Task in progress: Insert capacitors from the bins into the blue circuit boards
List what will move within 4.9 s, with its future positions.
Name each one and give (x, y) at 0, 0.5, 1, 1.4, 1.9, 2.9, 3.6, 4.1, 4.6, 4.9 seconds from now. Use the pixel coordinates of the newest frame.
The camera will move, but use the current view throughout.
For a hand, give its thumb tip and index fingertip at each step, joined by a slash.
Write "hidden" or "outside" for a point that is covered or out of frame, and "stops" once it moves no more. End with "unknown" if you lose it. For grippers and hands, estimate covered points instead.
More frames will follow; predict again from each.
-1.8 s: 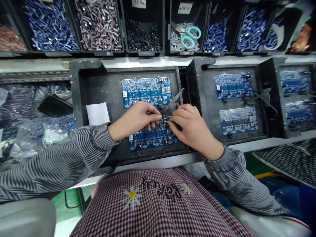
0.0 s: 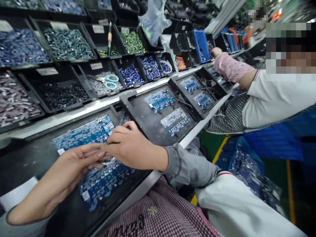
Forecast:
bunch of dark capacitors: hidden hidden hidden hidden hidden hidden hidden hidden (15, 105) (107, 160)
left hand: (108, 153)/(110, 146) (6, 51)/(7, 54) (18, 53)/(16, 55) (1, 36)/(1, 36) (91, 123)/(92, 122) (87, 122)/(89, 129) outside unknown
right hand: (111, 147)/(109, 150) (102, 125)/(91, 127) (100, 119)/(100, 125) (99, 118)/(101, 123) (100, 119)/(101, 124) (97, 118)/(99, 123) (91, 126)/(86, 130) (120, 150)/(114, 154) (121, 154)/(116, 156) (119, 155)/(115, 157)

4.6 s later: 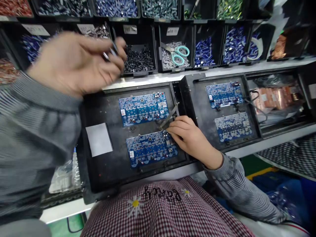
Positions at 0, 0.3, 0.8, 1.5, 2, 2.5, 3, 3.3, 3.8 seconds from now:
bunch of dark capacitors: (112, 52) (162, 133) (162, 139) (161, 144) (158, 144) (149, 149) (126, 147) (127, 146) (122, 143)
left hand: (109, 53)/(127, 56) (163, 133)/(164, 135) (164, 141)/(169, 138) (162, 147)/(163, 146) (160, 146)/(161, 145) (151, 152)/(154, 150) (129, 147)/(126, 155) (126, 146)/(131, 149) (125, 145)/(129, 148)
right hand: (171, 133)/(164, 133) (170, 133)/(165, 133) (167, 145)/(161, 140) (176, 137)/(171, 137) (175, 138)/(170, 138) (157, 156)/(149, 153) (134, 168)/(130, 168) (135, 167)/(129, 168) (127, 145)/(121, 144)

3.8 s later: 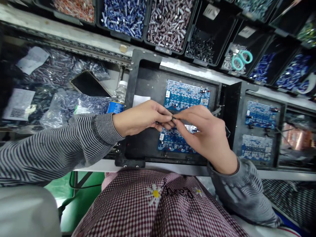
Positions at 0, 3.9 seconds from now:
right hand: (179, 121)/(172, 118) (180, 136)/(178, 135)

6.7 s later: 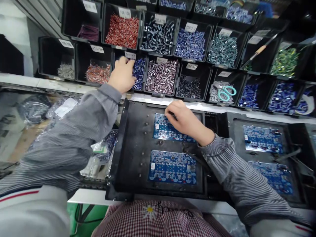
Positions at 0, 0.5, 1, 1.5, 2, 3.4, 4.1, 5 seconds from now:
bunch of blue capacitors: hidden (131, 58) (127, 54) (161, 132) (188, 155) (159, 172) (167, 183) (172, 175)
left hand: (135, 80)/(137, 65) (138, 63)/(138, 56) (129, 52)/(131, 42) (158, 131)/(165, 128) (191, 161)/(194, 155) (161, 177)/(160, 175) (169, 182)/(168, 188) (173, 179)/(174, 181)
right hand: (168, 112)/(167, 117) (167, 113)/(166, 117) (164, 114)/(164, 118) (196, 162)/(196, 155) (205, 163)/(200, 154) (167, 185)/(162, 184) (172, 190)/(167, 187) (182, 187)/(177, 185)

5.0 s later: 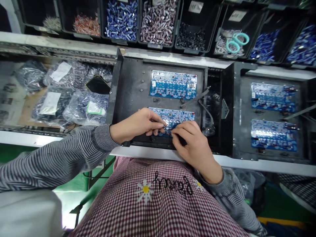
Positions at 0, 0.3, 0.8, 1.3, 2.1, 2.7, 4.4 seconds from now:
bunch of blue capacitors: (165, 125) (167, 125) (175, 123) (170, 122) (156, 89) (155, 88) hidden
left hand: (165, 127)/(167, 131) (170, 127)/(167, 133) (177, 123)/(175, 132) (172, 122)/(172, 128) (156, 91)/(155, 98) (157, 90)/(162, 92) outside
right hand: (175, 135)/(170, 134) (174, 136)/(167, 133) (188, 135)/(183, 135) (187, 135)/(178, 132) (161, 86)/(157, 91) (162, 86)/(157, 89) (191, 86)/(186, 91)

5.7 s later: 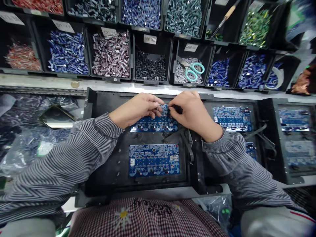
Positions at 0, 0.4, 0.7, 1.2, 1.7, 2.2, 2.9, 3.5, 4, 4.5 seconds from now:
bunch of purple-brown capacitors: (162, 107) (162, 106) (163, 106) (164, 108) (163, 107) (163, 109) (165, 139) (167, 150) hidden hidden
left hand: (160, 108)/(166, 106) (163, 107)/(166, 108) (162, 108)/(167, 108) (164, 111)/(168, 111) (164, 109)/(166, 111) (163, 111)/(166, 112) (167, 140)/(166, 147) (168, 151)/(170, 154) (153, 77)/(156, 72) (179, 63)/(169, 61)
right hand: (172, 108)/(169, 110) (171, 107)/(169, 110) (170, 107)/(169, 110) (174, 106)/(172, 109) (176, 107)/(171, 108) (177, 106)/(167, 106) (173, 151)/(174, 155) (171, 154)/(169, 152) (176, 148)/(170, 147) (179, 150)/(173, 148)

